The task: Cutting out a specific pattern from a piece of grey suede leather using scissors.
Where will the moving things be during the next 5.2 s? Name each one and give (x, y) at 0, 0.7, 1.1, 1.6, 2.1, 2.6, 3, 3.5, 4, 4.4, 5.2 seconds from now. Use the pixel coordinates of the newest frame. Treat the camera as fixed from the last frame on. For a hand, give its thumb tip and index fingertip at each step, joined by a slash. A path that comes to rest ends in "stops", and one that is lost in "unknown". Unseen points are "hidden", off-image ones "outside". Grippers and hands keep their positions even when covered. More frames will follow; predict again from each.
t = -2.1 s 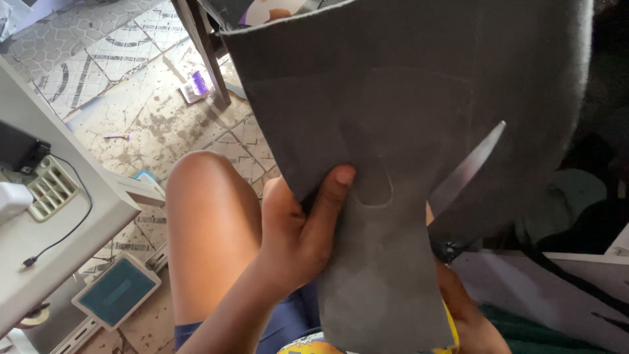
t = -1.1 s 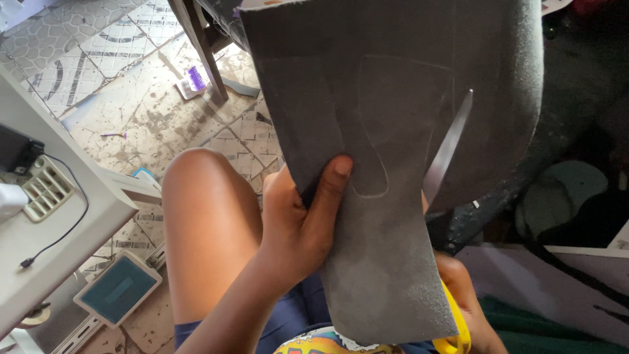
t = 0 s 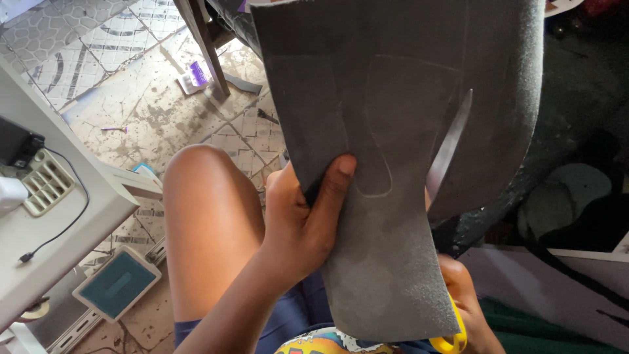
grey suede leather sheet: (401, 143) (401, 142) (398, 141) (397, 142) (397, 141) (394, 141) (393, 140) (392, 141) (395, 142) (396, 144) (414, 151)
yellow-handled scissors: (431, 197) (433, 196) (431, 196) (431, 195) (431, 194) (431, 193) (430, 191) (431, 191) (431, 191) (429, 195) (441, 223)
left hand: (347, 164)/(353, 177) (346, 162)/(350, 175) (345, 163)/(353, 175) (344, 165)/(350, 176) (343, 165)/(348, 179) (342, 163)/(350, 172) (342, 162)/(347, 177) (342, 163)/(346, 180) (346, 162)/(351, 180) (348, 163)/(352, 173) (363, 169)/(365, 179)
right hand: (427, 296)/(423, 264) (424, 301)/(409, 268) (423, 302)/(407, 275) (423, 303)/(407, 271) (416, 300)/(401, 276) (418, 299)/(409, 275) (421, 291)/(406, 269) (417, 285)/(409, 270) (424, 287)/(415, 255) (425, 300)/(417, 257) (442, 289)/(434, 259)

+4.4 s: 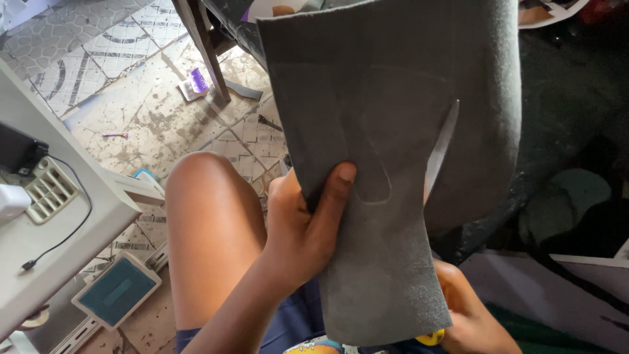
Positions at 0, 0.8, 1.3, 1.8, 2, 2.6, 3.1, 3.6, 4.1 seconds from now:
grey suede leather sheet: (395, 150) (413, 157) (401, 153) (397, 154) (394, 153) (394, 153) (373, 147) (385, 156) (397, 160)
yellow-handled scissors: (428, 199) (439, 227) (433, 199) (427, 209) (424, 211) (420, 216) (406, 223) (418, 210) (431, 201)
left hand: (348, 169)/(352, 179) (363, 175)/(365, 184) (358, 174)/(366, 184) (349, 166)/(359, 166) (347, 164)/(358, 165) (345, 165)/(354, 173) (330, 153)/(341, 153) (343, 170)/(351, 166) (353, 177)/(367, 185)
right hand: (424, 303)/(416, 261) (440, 293)/(433, 262) (419, 304)/(417, 260) (422, 308)/(411, 263) (424, 304)/(416, 265) (416, 311)/(409, 265) (401, 321)/(381, 275) (420, 303)/(411, 261) (427, 281)/(403, 262)

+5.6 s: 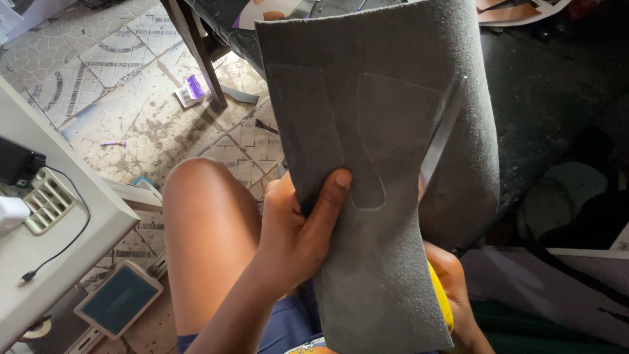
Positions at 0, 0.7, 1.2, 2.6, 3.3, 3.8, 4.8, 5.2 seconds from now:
grey suede leather sheet: (385, 162) (388, 164) (388, 164) (385, 164) (385, 164) (385, 164) (377, 189) (387, 166)
yellow-handled scissors: (422, 192) (423, 194) (422, 191) (421, 189) (421, 188) (419, 187) (369, 162) (403, 181)
left hand: (345, 177)/(354, 189) (347, 175)/(355, 184) (348, 176)/(356, 190) (346, 175)/(354, 182) (346, 177)/(357, 190) (344, 178)/(353, 186) (319, 155)/(315, 153) (317, 162)/(323, 157)
right hand: (409, 282)/(395, 252) (409, 279)/(389, 264) (409, 280)/(392, 268) (399, 276)/(384, 265) (397, 277)/(385, 267) (398, 273)/(385, 265) (387, 255)/(376, 244) (387, 285)/(386, 250)

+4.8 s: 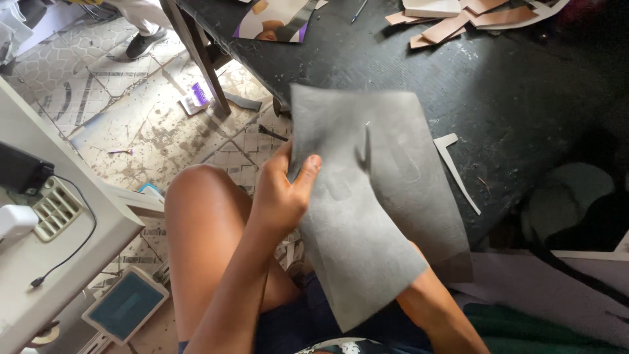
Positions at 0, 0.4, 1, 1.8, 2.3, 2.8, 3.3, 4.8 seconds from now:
grey suede leather sheet: (374, 192) (380, 168) (386, 173) (388, 174) (386, 172) (381, 171) (385, 175) (386, 173)
yellow-handled scissors: (368, 165) (402, 184) (412, 206) (415, 186) (409, 208) (408, 204) (414, 207) (413, 197)
left hand: (316, 158)/(312, 157) (311, 166)/(317, 160) (322, 173)/(327, 167) (323, 174)/(330, 167) (322, 170)/(326, 174) (320, 170)/(327, 168) (325, 173)/(332, 172) (326, 175)/(333, 175)
right hand: (386, 258)/(375, 247) (387, 288)/(387, 253) (419, 295)/(387, 251) (408, 298)/(385, 248) (424, 280)/(417, 255) (431, 281)/(420, 243) (419, 272)/(414, 250) (419, 280)/(393, 247)

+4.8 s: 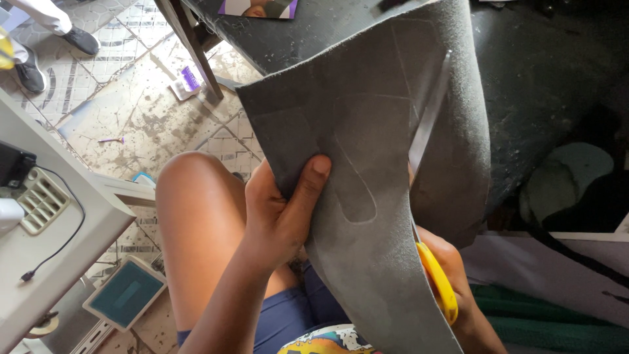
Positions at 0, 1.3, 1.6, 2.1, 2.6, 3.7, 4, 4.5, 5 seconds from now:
yellow-handled scissors: (412, 187) (411, 178) stops
right hand: (419, 272)/(392, 238) (408, 270)/(386, 245) (409, 273)/(388, 245) (404, 268)/(383, 244) (406, 270)/(385, 244) (403, 266)/(385, 238) (403, 268)/(385, 240) (405, 266)/(384, 243) (398, 266)/(381, 244)

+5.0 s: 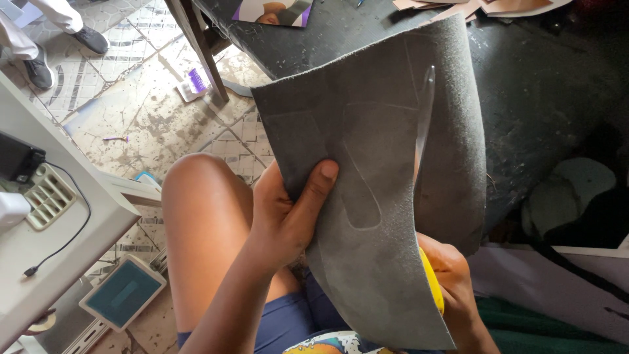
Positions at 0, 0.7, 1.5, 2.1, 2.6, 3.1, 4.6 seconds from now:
grey suede leather sheet: (388, 174) (390, 177) (407, 189) (405, 188) (402, 188) (398, 185) (395, 183)
yellow-handled scissors: (416, 182) (417, 172) (432, 195) (431, 195) (431, 195) (426, 193) (423, 193)
left hand: (328, 169)/(336, 167) (332, 170)/(339, 162) (351, 178)/(361, 174) (347, 177)/(356, 169) (346, 177)/(353, 170) (345, 172)/(351, 160) (339, 174)/(348, 166)
right hand: (404, 273)/(386, 250) (408, 281)/(388, 242) (453, 274)/(422, 232) (436, 267)/(415, 228) (430, 271)/(409, 251) (420, 262)/(396, 233) (415, 256)/(402, 244)

